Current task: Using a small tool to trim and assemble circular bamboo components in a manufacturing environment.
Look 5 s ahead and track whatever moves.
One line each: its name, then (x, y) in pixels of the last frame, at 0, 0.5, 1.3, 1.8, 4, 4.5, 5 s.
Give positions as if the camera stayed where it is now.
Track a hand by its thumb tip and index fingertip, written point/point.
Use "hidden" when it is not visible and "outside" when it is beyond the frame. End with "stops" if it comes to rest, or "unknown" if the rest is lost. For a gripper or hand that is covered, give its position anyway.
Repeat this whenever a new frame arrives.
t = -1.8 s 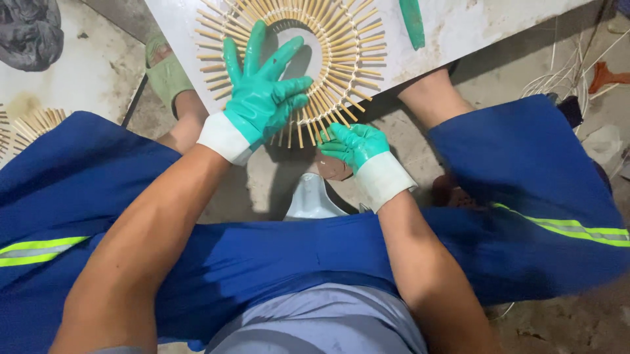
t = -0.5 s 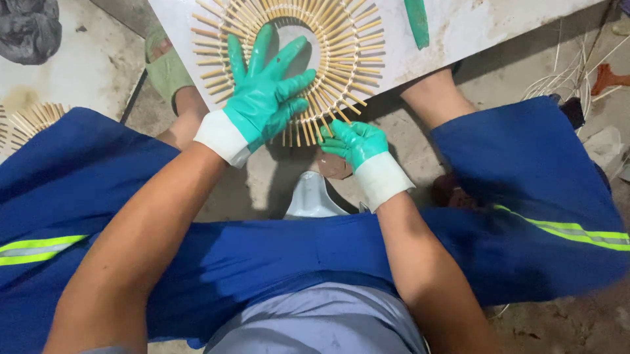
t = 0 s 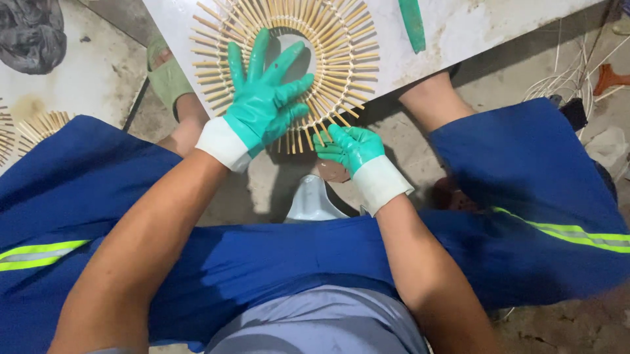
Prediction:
circular bamboo spoke frame: (285, 59) (295, 63) (292, 61) (294, 64) (289, 131) (289, 161) (326, 105)
left hand: (304, 115)/(309, 84) (296, 117)/(300, 100) (295, 115)/(301, 98) (295, 116)/(305, 98) unknown
right hand: (334, 130)/(330, 131) (336, 132)/(331, 129) (320, 149)/(316, 149) (322, 147)/(321, 143) (333, 146)/(323, 145) (350, 176)/(341, 170) (624, 36)/(620, 21)

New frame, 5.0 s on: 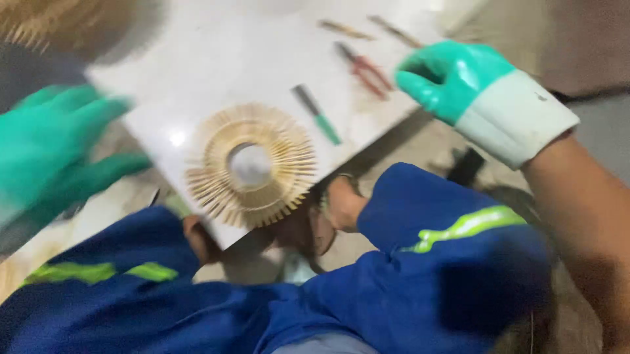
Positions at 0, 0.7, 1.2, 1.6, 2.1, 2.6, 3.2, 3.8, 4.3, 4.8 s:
circular bamboo spoke frame: (250, 165) (231, 162) (222, 183) (232, 180) (233, 183) (233, 181) (232, 186) stops
green-handled flat blade knife: (316, 115) (287, 72) (224, 186) (226, 172) (220, 165) (222, 158) (217, 165) (221, 167) (219, 165) (224, 169)
left hand: (148, 150)/(121, 66) (214, 172)/(170, 127) (213, 174)/(174, 132) (213, 180)/(176, 131) (214, 182)/(185, 132) (214, 186)/(171, 136) (214, 185)/(178, 136) (214, 187)/(175, 139) (214, 188)/(184, 143) (213, 190)/(192, 139)
right hand: (400, 86)/(407, 77) (318, 86)/(322, 83) (232, 192)/(228, 190) (230, 178)/(232, 187) (224, 172)/(228, 184) (230, 167)/(231, 178) (225, 172)/(227, 184) (229, 173)/(231, 185) (226, 173)/(230, 186) (232, 177)/(234, 189)

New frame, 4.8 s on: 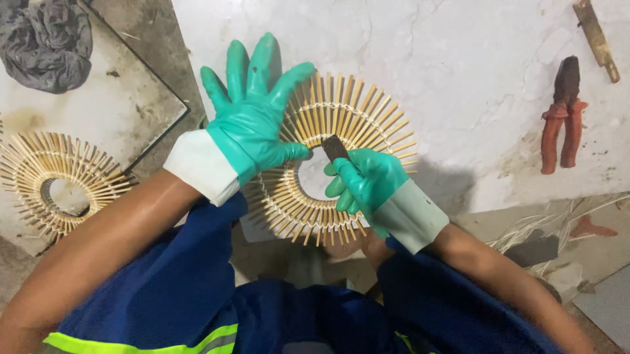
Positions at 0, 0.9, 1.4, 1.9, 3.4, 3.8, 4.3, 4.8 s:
left hand: (305, 161)/(307, 69) (304, 165)/(297, 73) (305, 164)/(294, 64) (307, 162)/(287, 67) (310, 172)/(289, 69) (309, 167)/(300, 73) (313, 170)/(294, 68) (311, 170)/(282, 79)

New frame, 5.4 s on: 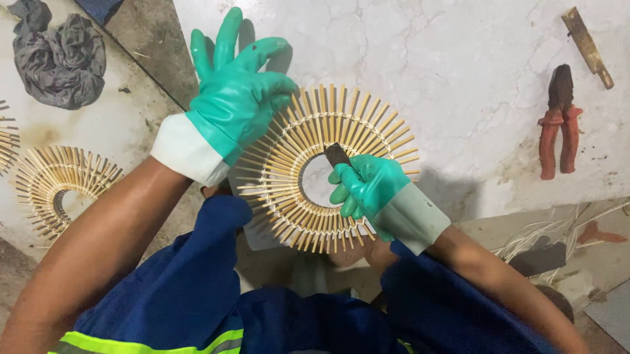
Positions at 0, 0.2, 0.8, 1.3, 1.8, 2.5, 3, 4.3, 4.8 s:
green-handled flat blade knife: (341, 160) (341, 162) (344, 157) (343, 156) (326, 162) (336, 158) (335, 155) (328, 156) (333, 155)
left hand: (283, 106)/(290, 97) (278, 114)/(281, 104) (314, 164)/(301, 76) (313, 167)/(285, 76) (310, 164)/(290, 76) (310, 169)/(294, 82) (310, 173)/(293, 85) (307, 175)/(280, 81) (309, 179)/(272, 84)
right hand: (342, 170)/(336, 185) (345, 173)/(339, 180) (344, 166)/(335, 179) (344, 164)/(336, 179) (330, 170)/(326, 184) (338, 165)/(330, 180) (340, 163)/(334, 175) (331, 163)/(326, 180) (336, 164)/(331, 179)

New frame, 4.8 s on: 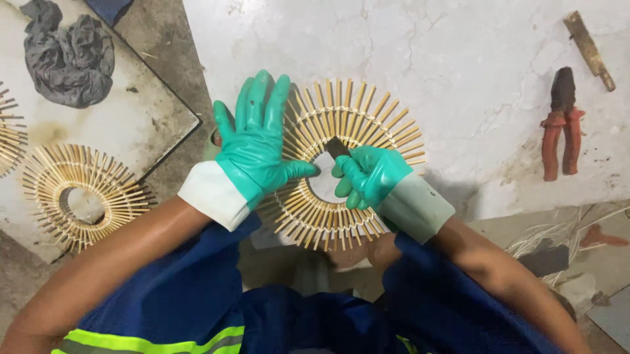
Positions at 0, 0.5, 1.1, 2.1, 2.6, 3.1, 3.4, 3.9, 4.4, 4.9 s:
left hand: (316, 176)/(284, 82) (314, 171)/(294, 84) (313, 171)/(292, 80) (317, 166)/(305, 76) (314, 176)/(292, 82) (311, 172)/(292, 83) (312, 173)/(292, 84) (301, 105)/(306, 93) (316, 159)/(313, 74) (318, 169)/(318, 83)

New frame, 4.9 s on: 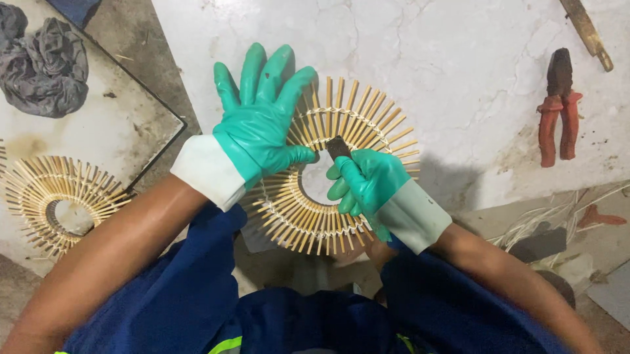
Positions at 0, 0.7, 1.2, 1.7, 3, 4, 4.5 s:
left hand: (312, 165)/(307, 73) (310, 165)/(291, 64) (310, 166)/(301, 75) (307, 168)/(293, 74) (308, 174)/(297, 74) (307, 169)/(293, 81) (309, 168)/(295, 83)

